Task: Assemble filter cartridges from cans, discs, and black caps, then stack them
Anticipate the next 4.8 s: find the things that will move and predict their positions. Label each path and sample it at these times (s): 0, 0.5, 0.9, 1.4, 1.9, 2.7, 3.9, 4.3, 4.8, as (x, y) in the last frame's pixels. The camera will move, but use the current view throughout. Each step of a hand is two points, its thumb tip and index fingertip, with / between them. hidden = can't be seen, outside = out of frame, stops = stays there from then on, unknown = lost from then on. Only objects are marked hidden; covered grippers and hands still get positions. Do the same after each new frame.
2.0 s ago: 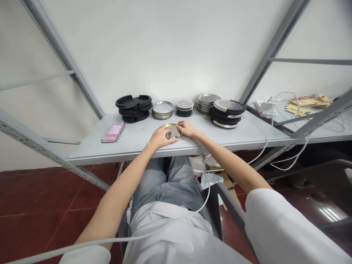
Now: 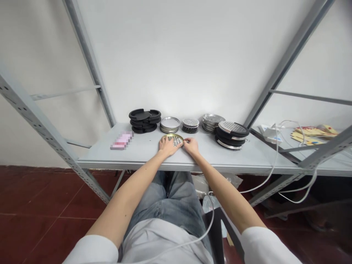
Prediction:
left hand: (182, 143)/(174, 140) (171, 149)/(168, 137) (172, 150)/(169, 137) (170, 146)/(169, 141) (171, 149)/(167, 136) (171, 152)/(168, 136) stops
right hand: (185, 141)/(183, 141) (185, 141)/(181, 140) (178, 140)/(179, 141) (177, 141)/(179, 142) (181, 138)/(179, 140) stops

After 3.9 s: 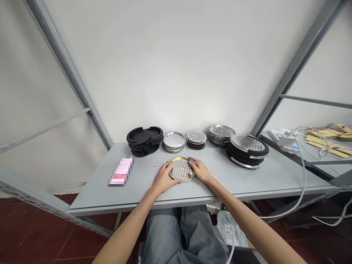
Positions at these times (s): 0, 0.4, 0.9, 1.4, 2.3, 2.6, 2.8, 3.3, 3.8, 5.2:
left hand: (181, 181)/(174, 160) (182, 181)/(174, 159) (183, 183)/(175, 161) (183, 183)/(175, 163) (182, 182)/(175, 162) (180, 179)/(172, 162) (179, 176)/(174, 164) (179, 176)/(174, 169) (179, 176)/(175, 170) (183, 186)/(177, 164)
right hand: (190, 161)/(186, 164) (190, 161)/(187, 168) (190, 164)/(190, 171) (190, 165)/(190, 167) (192, 164)/(191, 170) (193, 162)/(192, 169) (196, 160)/(193, 165) (195, 162)/(193, 166) (194, 163)/(192, 165) (193, 166)/(191, 161)

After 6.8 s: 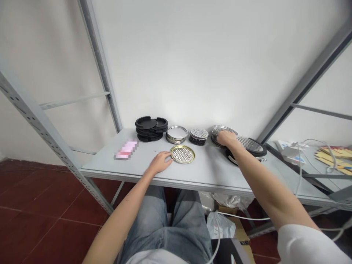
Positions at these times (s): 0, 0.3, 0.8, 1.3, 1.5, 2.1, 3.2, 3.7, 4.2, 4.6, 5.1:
perforated silver metal lid: (224, 131) (224, 131) (221, 130) (196, 128) (189, 135) (188, 146) (185, 149) (183, 152) stops
left hand: (172, 160)/(174, 154) (172, 160)/(174, 154) (172, 160)/(174, 154) (173, 160)/(174, 154) (173, 160)/(174, 154) (167, 156)/(168, 144) (181, 158)/(177, 144) (180, 160)/(177, 148) (180, 161)/(176, 150) stops
right hand: (218, 137)/(218, 136) (223, 135)/(219, 134) (220, 136)/(217, 137) (202, 138)/(199, 137) (198, 143)/(196, 141) (200, 146)/(197, 145) (194, 148)/(192, 146) (189, 152)/(190, 154) (189, 152)/(191, 150) stops

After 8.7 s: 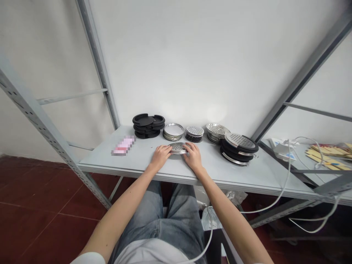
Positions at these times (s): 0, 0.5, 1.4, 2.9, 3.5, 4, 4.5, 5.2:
right hand: (185, 152)/(181, 146) (186, 152)/(183, 147) (184, 152)/(182, 146) (179, 157)/(178, 151) (179, 160)/(178, 152) (181, 154)/(179, 152) (182, 153)/(181, 150) unknown

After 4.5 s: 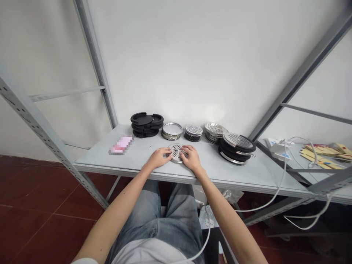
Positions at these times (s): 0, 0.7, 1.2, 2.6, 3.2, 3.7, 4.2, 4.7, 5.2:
perforated silver metal lid: (177, 153) (175, 153) (176, 151) (181, 147) (181, 147) (181, 148) (186, 147) (187, 148) (189, 149)
round black plastic cap: (141, 119) (141, 119) (141, 119) (141, 118) (142, 118) (141, 112) (164, 145) (164, 149) (165, 149)
left hand: (172, 156)/(173, 152) (172, 156)/(174, 150) (175, 160)/(173, 147) (134, 125)/(137, 119) (139, 124)/(140, 124) (141, 124)/(141, 123) (157, 153)/(157, 153) (158, 159)/(161, 155) (164, 156)/(164, 149)

